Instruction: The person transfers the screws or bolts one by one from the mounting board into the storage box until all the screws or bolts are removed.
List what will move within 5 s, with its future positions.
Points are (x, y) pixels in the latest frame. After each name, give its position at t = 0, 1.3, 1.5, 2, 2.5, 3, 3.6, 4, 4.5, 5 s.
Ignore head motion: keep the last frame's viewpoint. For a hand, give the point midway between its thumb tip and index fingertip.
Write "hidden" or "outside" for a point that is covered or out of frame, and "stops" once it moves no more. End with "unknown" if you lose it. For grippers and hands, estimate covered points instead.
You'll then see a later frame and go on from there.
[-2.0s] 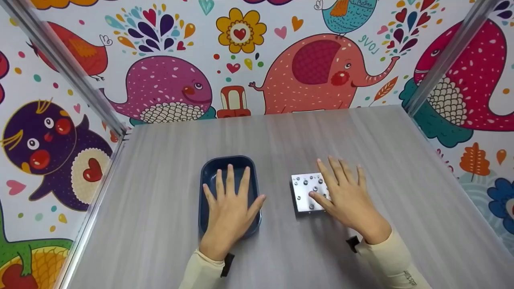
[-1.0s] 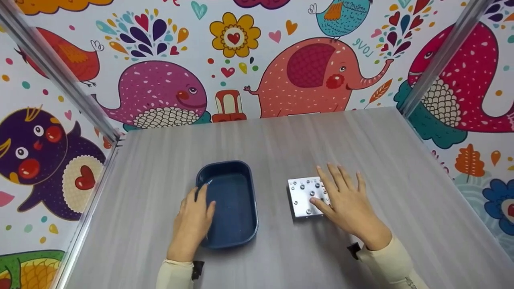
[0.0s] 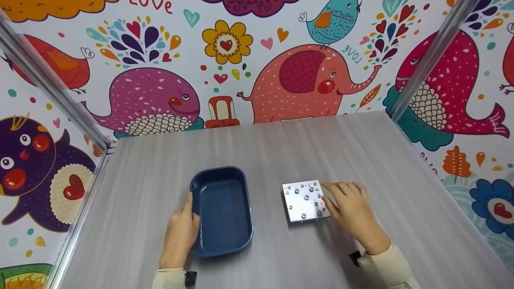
small silver screw: (324, 209) (324, 207) (325, 206) (324, 205) (295, 203) (256, 213) (247, 218) (239, 222) (223, 229) (223, 229)
right hand: (323, 196) (327, 212) (328, 210) (328, 207) (303, 205) (263, 213) (236, 228) (235, 230) (243, 224) (294, 206)

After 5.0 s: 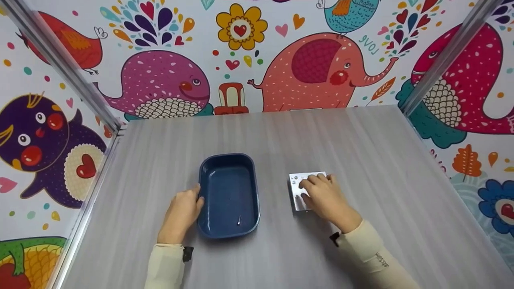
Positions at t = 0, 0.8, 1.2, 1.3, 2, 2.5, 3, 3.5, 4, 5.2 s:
small silver screw: (297, 197) (296, 197) hidden hidden hidden (271, 181) (242, 182) (239, 191) (236, 200) (236, 200)
right hand: (300, 196) (298, 200) (297, 200) (300, 201) (299, 195) (271, 184) (243, 187) (240, 194) (251, 179) (323, 172)

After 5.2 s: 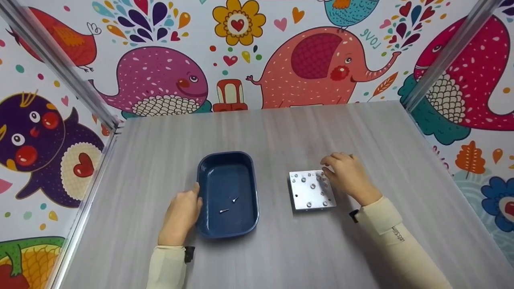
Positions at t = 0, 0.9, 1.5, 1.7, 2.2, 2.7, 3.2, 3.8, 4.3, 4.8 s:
thin silver screw: (324, 173) (323, 173) (323, 171) (324, 171) (321, 171) (292, 170) (258, 177) (248, 198) (248, 210) (248, 210)
right hand: (323, 170) (323, 177) (325, 175) (326, 174) (323, 173) (292, 172) (259, 177) (248, 196) (249, 195) (276, 188)

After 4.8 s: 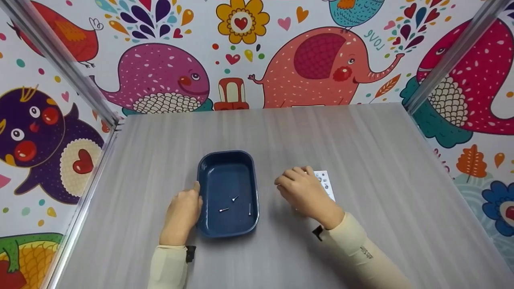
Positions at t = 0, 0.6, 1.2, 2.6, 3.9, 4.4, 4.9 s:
thick silver screw: hidden hidden (315, 186) (314, 185) (248, 156) (212, 167) hidden
right hand: (277, 188) (310, 188) (314, 192) (314, 186) (243, 158) (212, 169) (215, 177)

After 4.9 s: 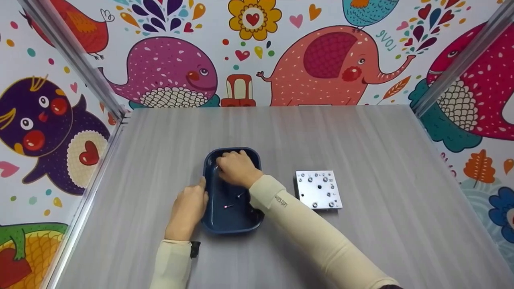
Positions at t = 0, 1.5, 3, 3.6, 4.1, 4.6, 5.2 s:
small silver screw: (332, 186) hidden (333, 186) (333, 186) (334, 185) (332, 182) (306, 171)
right hand: (221, 173) (293, 161) (334, 190) (334, 191) (337, 188) (334, 184) (308, 174)

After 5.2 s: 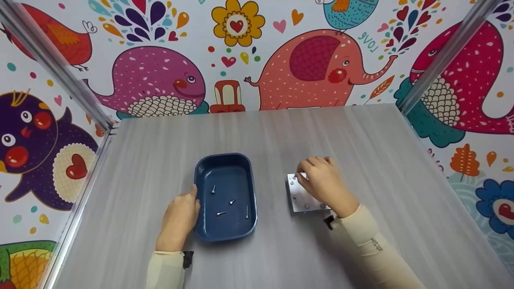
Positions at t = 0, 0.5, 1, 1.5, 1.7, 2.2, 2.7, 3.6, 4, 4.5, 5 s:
small silver screw: (296, 174) (266, 175) (231, 183) hidden hidden hidden (225, 207) stops
right hand: (298, 177) (267, 176) (230, 185) (222, 196) (224, 199) (225, 201) (240, 198) (292, 188) (300, 190) (303, 187) (309, 189)

